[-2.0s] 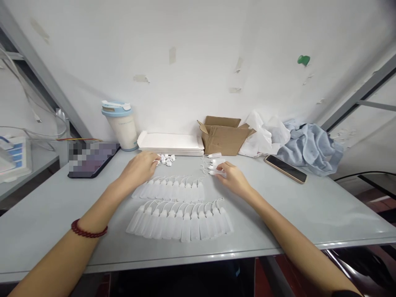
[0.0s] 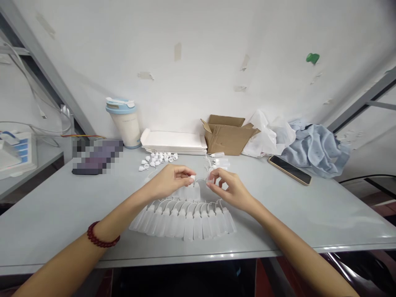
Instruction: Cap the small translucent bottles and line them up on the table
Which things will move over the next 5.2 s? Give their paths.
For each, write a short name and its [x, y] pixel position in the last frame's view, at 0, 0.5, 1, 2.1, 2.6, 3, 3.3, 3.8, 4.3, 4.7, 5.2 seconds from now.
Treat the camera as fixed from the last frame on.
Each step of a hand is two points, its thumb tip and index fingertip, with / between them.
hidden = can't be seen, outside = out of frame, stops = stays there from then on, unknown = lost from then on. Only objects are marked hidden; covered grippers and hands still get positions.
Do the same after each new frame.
small translucent bottle: [210, 182] [208, 187] [209, 188] [210, 190] [211, 192] [211, 193] [211, 189] [210, 182] [210, 180] stops
small white bottle cap: [192, 177] [199, 179] [200, 182] [202, 185] [202, 188] [202, 190] [200, 187] [198, 180] stops
left hand: [195, 178]/[196, 176] [200, 180]/[202, 180] [200, 182]/[202, 187] [202, 185]/[208, 186] [204, 189]/[205, 198] [205, 190]/[205, 197] [204, 186]/[202, 191] [202, 184]/[201, 186] [201, 178]/[197, 194] [203, 184]/[201, 189] [205, 179]/[203, 194]
right hand: [209, 184]/[210, 183] [210, 193]/[210, 194] [206, 192]/[206, 190] [209, 185]/[214, 184] [208, 190]/[212, 188] [207, 190]/[211, 188] [205, 190]/[206, 182] [210, 177]/[209, 187] [210, 181]/[205, 178] [212, 179]/[208, 183] [212, 180]/[207, 178]

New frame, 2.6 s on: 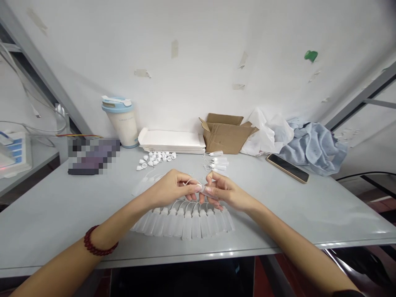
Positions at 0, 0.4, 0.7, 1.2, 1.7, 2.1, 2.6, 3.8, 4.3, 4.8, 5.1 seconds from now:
small translucent bottle: [209, 191] [209, 192] [209, 188] [208, 181] [208, 179] [208, 179] [211, 179] [208, 184] stops
small white bottle cap: [200, 187] [200, 189] [198, 186] [197, 179] [197, 180] [197, 180] [199, 180] [201, 187] [200, 183] [201, 184] [202, 185]
left hand: [202, 188]/[203, 197] [204, 189]/[203, 197] [202, 185]/[200, 190] [201, 183]/[200, 185] [200, 177]/[195, 193] [201, 183]/[199, 188] [203, 178]/[201, 193] [202, 184]/[193, 201] [204, 180]/[194, 199] [201, 187]/[197, 198] [203, 189]/[198, 194]
right hand: [206, 189]/[210, 186] [205, 189]/[209, 187] [203, 189]/[204, 181] [208, 176]/[207, 186] [208, 180]/[203, 177] [210, 178]/[206, 182] [211, 179]/[205, 177] [211, 174]/[209, 185] [210, 186]/[203, 181] [211, 180]/[207, 190] [210, 175]/[219, 191]

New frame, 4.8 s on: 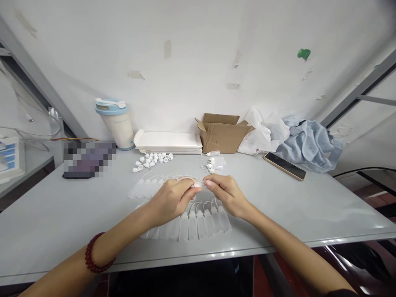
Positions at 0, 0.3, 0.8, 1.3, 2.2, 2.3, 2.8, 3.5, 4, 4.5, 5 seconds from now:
small translucent bottle: [206, 185] [206, 185] [216, 166] [219, 173] stops
small translucent bottle: hidden hidden [193, 192] [193, 192] [193, 192] [193, 192] [196, 192] [207, 179] [203, 185] stops
small white bottle cap: [197, 185] [198, 186] [209, 164] [212, 170] stops
small white bottle cap: hidden hidden hidden hidden [161, 166] [162, 165] [169, 163] [182, 172] [190, 176] [194, 181] [195, 179]
left hand: [197, 188]/[194, 199] [199, 190]/[195, 195] [179, 171]/[181, 170] [156, 159]/[158, 159] [162, 165]/[166, 166] [162, 165]/[166, 167] [171, 164]/[174, 163] [185, 173]/[186, 172] [191, 176]/[194, 175] [196, 180]/[197, 183] [197, 181]/[197, 180]
right hand: [207, 180]/[203, 190] [206, 176]/[215, 191] [216, 162]/[215, 162] [221, 162]/[221, 162] [200, 194]/[192, 193] [200, 196]/[191, 194] [200, 193]/[192, 195] [206, 180]/[203, 180] [206, 190]/[208, 185] [207, 190]/[208, 188] [205, 180]/[206, 182]

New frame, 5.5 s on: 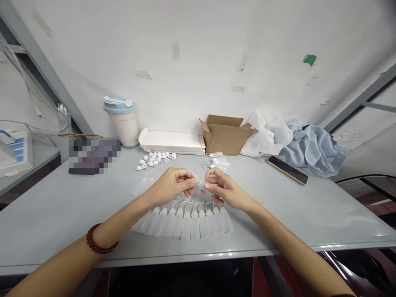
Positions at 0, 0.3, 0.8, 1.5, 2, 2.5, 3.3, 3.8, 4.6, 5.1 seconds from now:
small translucent bottle: [206, 186] [206, 187] [208, 185] [208, 182] [207, 179] [207, 179] [207, 182] [212, 174] [202, 161] [202, 162]
small white bottle cap: [199, 181] [198, 182] [198, 182] [196, 181] [197, 178] [198, 180] [197, 181] [202, 176] [193, 168] [193, 168]
left hand: [201, 181]/[198, 187] [203, 180]/[197, 187] [202, 184]/[198, 187] [202, 183]/[198, 187] [202, 182]/[201, 183] [200, 184]/[202, 180] [201, 185]/[200, 191] [206, 173]/[202, 185] [195, 164]/[195, 173] [195, 165]/[194, 175]
right hand: [204, 185]/[208, 181] [201, 194]/[206, 186] [207, 181]/[212, 195] [207, 180]/[206, 182] [210, 176]/[206, 181] [209, 174]/[210, 185] [207, 180]/[203, 184] [185, 230]/[175, 224] [174, 267]/[157, 251] [175, 261]/[157, 247]

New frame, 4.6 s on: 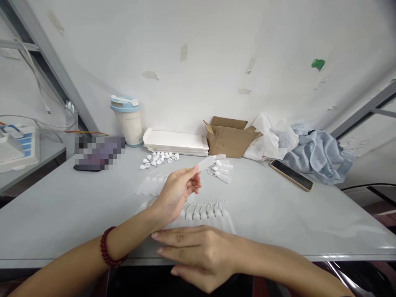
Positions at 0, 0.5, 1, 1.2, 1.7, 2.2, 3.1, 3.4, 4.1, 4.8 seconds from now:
small translucent bottle: [207, 163] [207, 163] [209, 165] [199, 159] [211, 178] [210, 184] stops
small white bottle cap: [197, 169] [197, 170] [199, 171] [190, 165] [201, 178] [202, 183] [203, 184] [203, 185] stops
left hand: [200, 165]/[199, 175] [200, 166]/[198, 176] [202, 167]/[199, 179] [195, 163]/[192, 174] [204, 177]/[203, 187] [205, 184]/[202, 194] [205, 181]/[194, 197] [205, 184]/[196, 198] [206, 192]/[200, 198] [206, 190]/[194, 200]
right hand: [176, 270]/[159, 253] [178, 263]/[160, 248] [181, 265]/[162, 247] [213, 190]/[203, 181] [212, 183]/[206, 176] [213, 185]/[204, 185] [212, 186]/[206, 181] [213, 182]/[207, 190] [212, 180]/[221, 193] [211, 181]/[214, 196]

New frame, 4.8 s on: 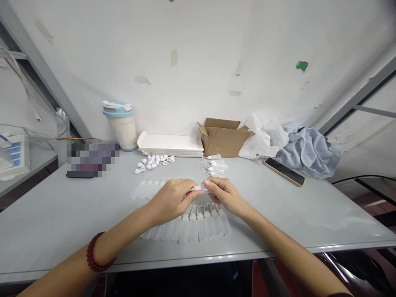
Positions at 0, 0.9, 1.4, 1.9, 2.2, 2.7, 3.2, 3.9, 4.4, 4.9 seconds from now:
small translucent bottle: [205, 187] [214, 171] [223, 168] stops
small translucent bottle: [187, 194] [187, 194] [187, 194] [187, 194] [187, 194] [187, 194] [188, 196] [200, 191] [202, 184] [199, 191]
small white bottle cap: [197, 188] [205, 170] [215, 166] stops
small white bottle cap: [137, 171] hidden hidden [140, 171] [141, 172] [150, 173] [162, 171] [174, 171] [183, 180] [192, 179]
left hand: [201, 190]/[190, 201] [148, 169]/[147, 167] unknown
right hand: [205, 182]/[209, 196] [212, 170]/[208, 168] [220, 167]/[220, 166] [218, 170]/[218, 169] [212, 173]/[210, 173] [194, 200]/[186, 197] [192, 199]/[186, 196] [198, 193]/[197, 194] [200, 189]/[201, 189] [198, 192]/[205, 191]

